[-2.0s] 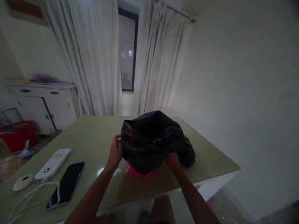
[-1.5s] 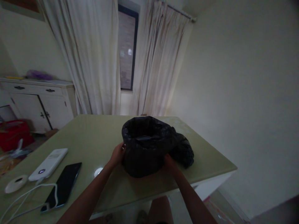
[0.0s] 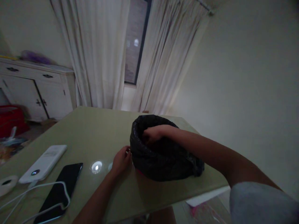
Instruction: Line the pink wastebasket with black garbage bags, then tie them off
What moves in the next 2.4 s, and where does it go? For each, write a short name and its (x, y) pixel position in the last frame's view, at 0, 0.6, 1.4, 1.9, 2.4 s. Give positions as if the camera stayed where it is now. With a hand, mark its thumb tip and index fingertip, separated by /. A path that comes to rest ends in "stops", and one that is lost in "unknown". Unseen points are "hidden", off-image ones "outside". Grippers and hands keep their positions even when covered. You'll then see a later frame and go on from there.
left hand: (130, 152)/(132, 149) (130, 158)/(130, 156) (125, 160)/(125, 150) (125, 156)/(125, 144) (124, 159)/(123, 149)

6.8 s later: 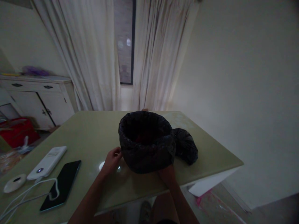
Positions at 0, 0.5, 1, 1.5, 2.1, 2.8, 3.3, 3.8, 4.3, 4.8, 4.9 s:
pink plastic wastebasket: hidden hidden hidden hidden (145, 153) (143, 158) (140, 150) (141, 146) (142, 145) (146, 146) (146, 148)
empty black garbage bag: (147, 142) (147, 142) (144, 142) (149, 142) (149, 131) (149, 134) (128, 105) (99, 98) (81, 126) (72, 130) (72, 130)
black garbage bag with trash: (186, 146) (186, 146) (186, 146) (186, 146) (186, 146) (186, 146) (186, 146) (186, 146) (180, 144) (191, 97) (174, 101)
left hand: (125, 151)/(122, 154) (132, 164)/(128, 176) (140, 177)/(139, 180) (153, 154)/(153, 148) (156, 112)/(148, 116) (154, 130)/(148, 128) (89, 67)/(96, 73) (81, 95)/(80, 92) (99, 129)/(96, 123) (133, 145)/(132, 153) (135, 145)/(133, 153)
right hand: (157, 160)/(157, 151) (157, 161)/(155, 154) (157, 161)/(155, 153) (158, 161)/(156, 152) (158, 159)/(155, 156) (152, 151)/(153, 147) (149, 161)/(151, 159) (149, 160)/(149, 152) (180, 141)/(180, 138) (213, 79)/(208, 82) (194, 76)/(188, 82)

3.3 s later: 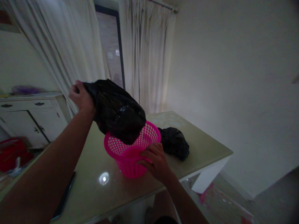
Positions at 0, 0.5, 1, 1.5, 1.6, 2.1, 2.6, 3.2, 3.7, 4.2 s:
pink plastic wastebasket: (132, 152) (133, 149) (135, 148) (136, 148) (135, 149) (129, 164) stops
empty black garbage bag: (117, 112) (88, 109) (73, 137) (70, 138) stops
black garbage bag with trash: (175, 142) (175, 142) (173, 142) (171, 98) (157, 103) (136, 139) (137, 139) (136, 140) (136, 138) (132, 141)
left hand: (75, 82)/(82, 87) (70, 108)/(70, 105) (91, 138)/(87, 133) (123, 148)/(122, 156) (124, 148)/(124, 155) (121, 132)/(122, 135) (120, 129)/(119, 128) (121, 128)/(122, 126) (125, 124)/(124, 124) (102, 125)/(95, 123)
right hand: (137, 160)/(140, 158) (137, 159)/(137, 152) (172, 140)/(173, 136) (182, 81)/(181, 83) (167, 80)/(166, 85) (124, 129)/(125, 125) (136, 130)/(135, 122) (144, 126)/(138, 124) (151, 123)/(144, 123) (152, 136)/(150, 135)

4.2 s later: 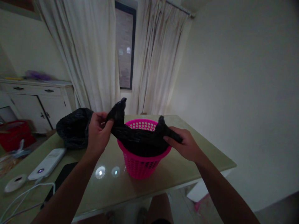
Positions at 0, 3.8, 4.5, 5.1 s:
pink plastic wastebasket: (142, 162) (140, 153) (138, 152) (139, 143)
black garbage bag with trash: (143, 140) (142, 145) (140, 147) (141, 139)
left hand: (115, 120)/(109, 117) (118, 140)/(118, 137) (123, 156)/(126, 146) (119, 145)/(118, 136)

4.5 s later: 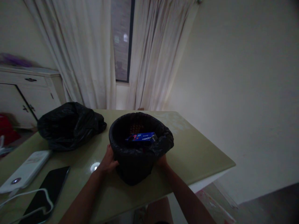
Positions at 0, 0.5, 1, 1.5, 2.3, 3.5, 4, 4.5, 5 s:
pink plastic wastebasket: (136, 152) (138, 143) (136, 141) (134, 137) (134, 137) (134, 137) (134, 137) (135, 149) (136, 159)
black garbage bag with trash: (139, 146) (140, 138) (136, 137) (134, 133) (135, 134) (134, 133) (133, 130) (140, 127) (140, 131)
left hand: (120, 158)/(123, 145) (116, 145)/(114, 135) (123, 154)/(118, 138) unknown
right hand: (151, 149)/(150, 146) (154, 145)/(152, 146) (149, 148)/(149, 146) (151, 145)/(150, 143) (151, 146)/(150, 145) (151, 146)/(150, 144) (152, 146)/(150, 145) (153, 144)/(157, 135) (158, 134)/(157, 132)

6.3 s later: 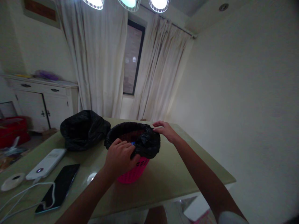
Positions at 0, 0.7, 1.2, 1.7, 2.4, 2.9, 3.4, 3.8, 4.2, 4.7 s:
pink plastic wastebasket: (135, 170) (135, 169) (138, 170) (147, 166) (145, 170) stops
black garbage bag with trash: (136, 139) (135, 138) (136, 139) (149, 130) (146, 134) (145, 142) (145, 143) (147, 143) (146, 142) (144, 140)
left hand: (136, 152)/(132, 156) (138, 151)/(134, 156) (143, 154)/(139, 157) (141, 151)/(142, 142) (120, 125)/(117, 117) (127, 143)/(123, 118) (132, 119)/(130, 128) (141, 119)/(136, 125) (141, 119)/(138, 122) (139, 116)/(140, 120)
right hand: (152, 130)/(153, 126) (154, 132)/(160, 140) (144, 124)/(147, 131) unknown

